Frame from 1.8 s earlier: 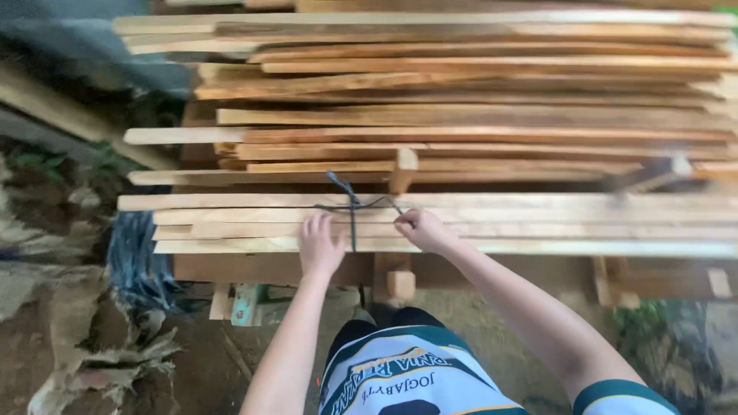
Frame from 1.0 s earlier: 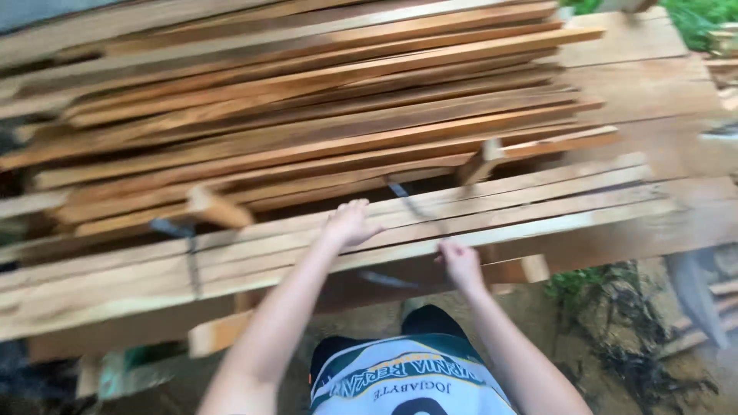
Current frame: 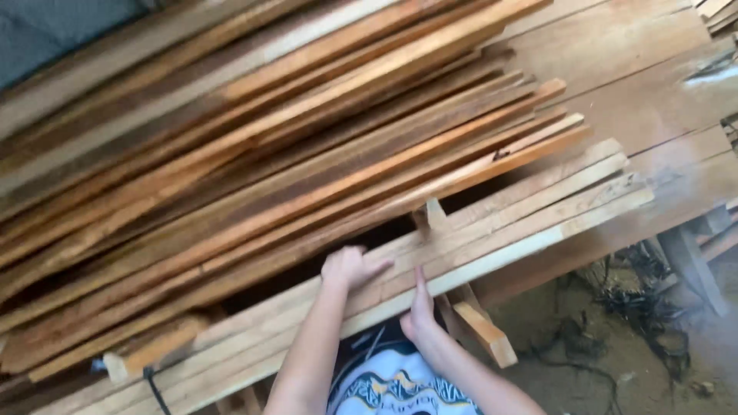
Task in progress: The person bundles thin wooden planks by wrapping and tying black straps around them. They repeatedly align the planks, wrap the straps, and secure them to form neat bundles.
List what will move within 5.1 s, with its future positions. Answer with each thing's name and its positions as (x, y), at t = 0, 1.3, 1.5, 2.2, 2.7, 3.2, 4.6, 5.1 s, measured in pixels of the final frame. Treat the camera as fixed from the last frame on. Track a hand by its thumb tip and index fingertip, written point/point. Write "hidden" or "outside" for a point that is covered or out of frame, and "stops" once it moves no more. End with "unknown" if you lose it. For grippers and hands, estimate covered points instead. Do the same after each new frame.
left hand: (388, 260)/(363, 261) (392, 284)/(370, 256) (389, 285)/(370, 259) (408, 238)/(397, 250) (419, 272)/(397, 248) (379, 270)/(369, 255) (384, 273)/(370, 255) (402, 317)/(376, 254)
right hand: (421, 268)/(419, 272) (438, 272)/(426, 284) (444, 269)/(430, 285) (466, 277)/(434, 274) (467, 275)/(441, 279) (468, 279)/(441, 279) (456, 272)/(427, 289) (455, 268)/(431, 281)

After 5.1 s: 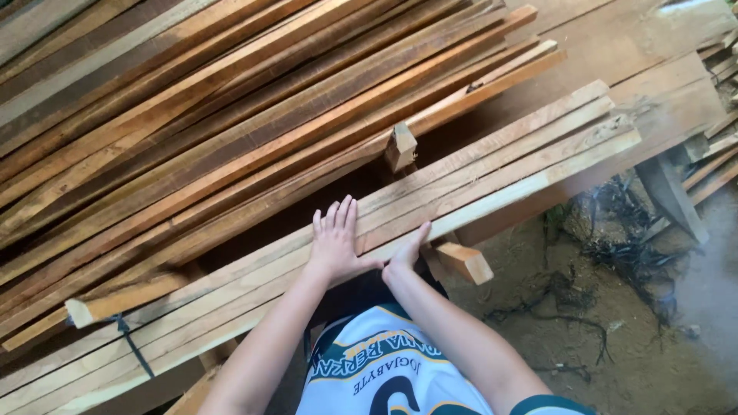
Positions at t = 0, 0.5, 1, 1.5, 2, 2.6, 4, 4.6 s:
black strap: hidden (359, 291) (384, 258) (381, 300) (393, 261) hidden hidden (364, 175)
left hand: (383, 264)/(354, 203) (373, 267)/(355, 204) (373, 267)/(353, 202) (374, 267)/(352, 203) (375, 267)/(352, 201) (360, 190)/(346, 205) (360, 203)/(352, 203) (371, 183)/(368, 181)
right hand: (433, 209)/(413, 229) (437, 214)/(409, 217) (398, 280)/(398, 290) (421, 292)/(424, 293) (391, 261)/(392, 260) (407, 240)/(393, 233) (401, 251)/(393, 253) (393, 273)/(393, 278)

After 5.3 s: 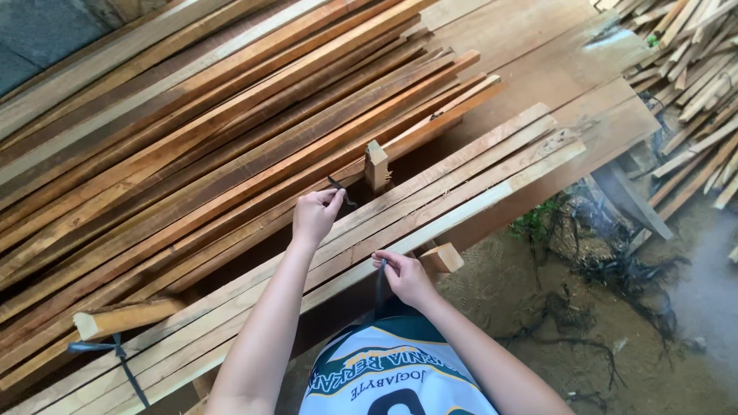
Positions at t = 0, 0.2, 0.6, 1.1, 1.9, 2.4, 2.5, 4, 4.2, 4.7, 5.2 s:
black strap: (379, 277) (338, 190) (363, 264) (360, 214) (351, 211) (363, 219) (365, 219) (351, 219) (341, 209) (339, 205) (346, 212)
left hand: (344, 194)/(343, 194) (339, 195)/(339, 194) (328, 201)/(326, 200) (341, 210)/(343, 209) (350, 229)/(355, 222) (342, 212)/(340, 219) (339, 212)/(344, 221) (344, 212)/(350, 220) (348, 219)/(347, 221) (352, 202)/(342, 181) (340, 204)/(348, 208)
right hand: (385, 266)/(373, 254) (385, 259)/(376, 257) (383, 273)/(381, 287) (357, 230)/(354, 249) (354, 223)/(347, 226) (361, 235)/(349, 232) (363, 235)/(350, 232) (364, 236)/(358, 243) (351, 218)/(342, 218) (348, 212)/(346, 225) (343, 211)/(340, 224)

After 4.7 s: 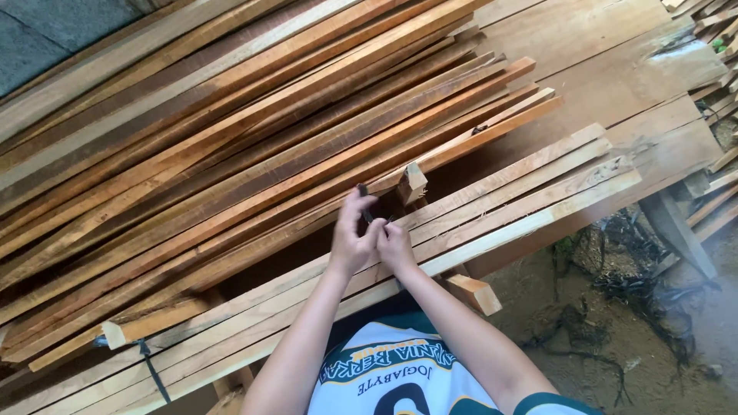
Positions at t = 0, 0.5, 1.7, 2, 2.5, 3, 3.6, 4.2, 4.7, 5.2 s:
black strap: (370, 219) (375, 223) (372, 219) (369, 224) (379, 227) (370, 219) (374, 233) (376, 234) (374, 233) (378, 238)
left hand: (386, 220)/(377, 197) (369, 213)/(377, 218) (373, 224)/(373, 229) (372, 227)/(373, 225) (373, 222)/(371, 226) (368, 211)/(371, 222) (358, 212)/(366, 216) (372, 222)/(378, 230) (362, 215)/(372, 220) (362, 219)/(370, 223)
right hand: (378, 225)/(374, 237) (373, 224)/(369, 236) (381, 231)/(371, 218) (383, 232)/(374, 226) (382, 233)/(375, 230) (375, 226)/(369, 224) (379, 247)/(380, 252) (376, 247)/(378, 250) (381, 245)/(378, 245) (382, 256)/(381, 257)

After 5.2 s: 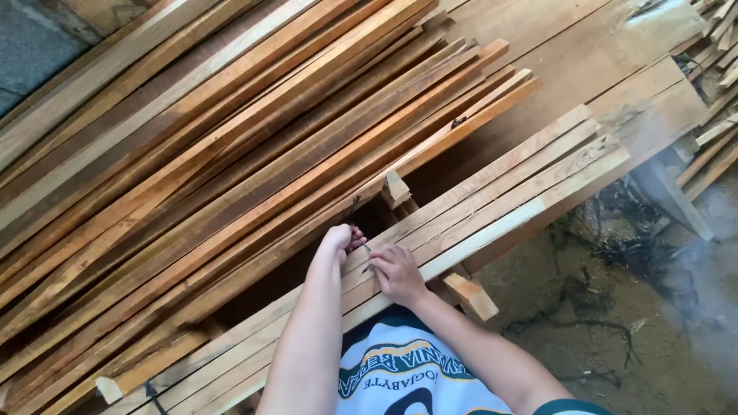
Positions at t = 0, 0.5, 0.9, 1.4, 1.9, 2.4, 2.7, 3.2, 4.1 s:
left hand: (350, 227)/(359, 231) (367, 248)/(369, 243) (369, 238)/(372, 239) (358, 217)/(367, 226) (354, 229)/(359, 225) (354, 228)/(360, 227) (367, 243)/(364, 243) (367, 249)/(365, 244) (363, 221)/(370, 229)

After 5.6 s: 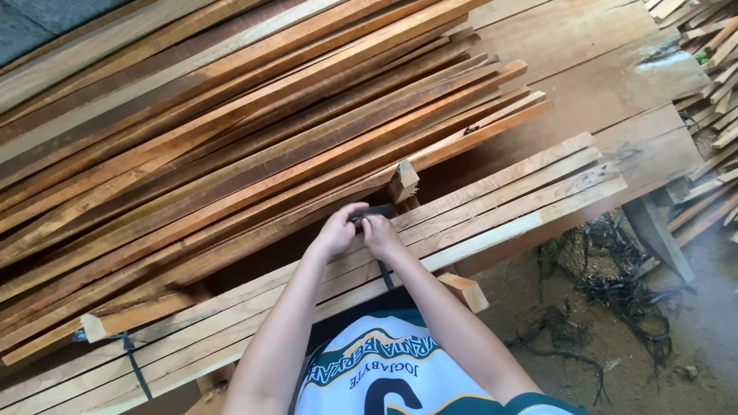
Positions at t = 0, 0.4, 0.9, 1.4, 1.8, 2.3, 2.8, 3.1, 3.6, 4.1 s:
left hand: (348, 226)/(369, 208) (350, 226)/(356, 223) (365, 227)/(364, 221) (362, 229)/(363, 227) (361, 226)/(362, 225) (360, 223)/(362, 224) (362, 224)/(361, 224) (357, 219)/(354, 217) (366, 229)/(365, 226) (366, 232)/(366, 235)
right hand: (364, 220)/(361, 228) (360, 218)/(356, 223) (364, 215)/(362, 222) (369, 226)/(361, 221) (372, 232)/(371, 234) (366, 228)/(369, 222) (377, 244)/(375, 246) (376, 243)/(369, 242) (360, 210)/(360, 211) (358, 206)/(357, 215)

